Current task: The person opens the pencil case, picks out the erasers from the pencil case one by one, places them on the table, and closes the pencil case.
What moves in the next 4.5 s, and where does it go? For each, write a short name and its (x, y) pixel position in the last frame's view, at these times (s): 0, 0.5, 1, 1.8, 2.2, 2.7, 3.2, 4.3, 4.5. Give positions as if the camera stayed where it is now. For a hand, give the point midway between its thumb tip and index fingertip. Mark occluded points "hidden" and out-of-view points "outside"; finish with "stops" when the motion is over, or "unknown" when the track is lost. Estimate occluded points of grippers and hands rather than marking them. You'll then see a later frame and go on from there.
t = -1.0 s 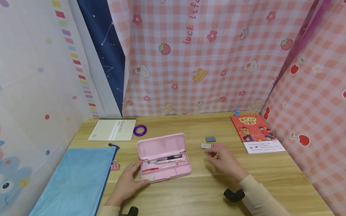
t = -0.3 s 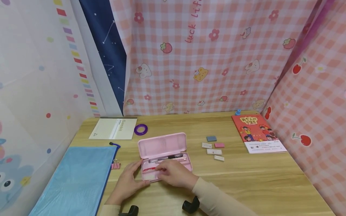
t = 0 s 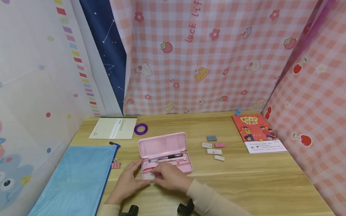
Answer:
white eraser: (149, 176) (148, 176) (147, 176) (153, 175) (185, 165) (219, 166) (223, 165) hidden hidden
right hand: (153, 173) (150, 176) (150, 174) (154, 168) (186, 160) (218, 161) (221, 161) (206, 152) (195, 145)

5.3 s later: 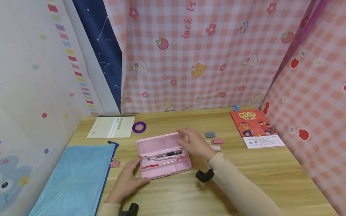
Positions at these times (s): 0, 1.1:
left hand: (147, 165) (156, 162)
right hand: (175, 134) (175, 158)

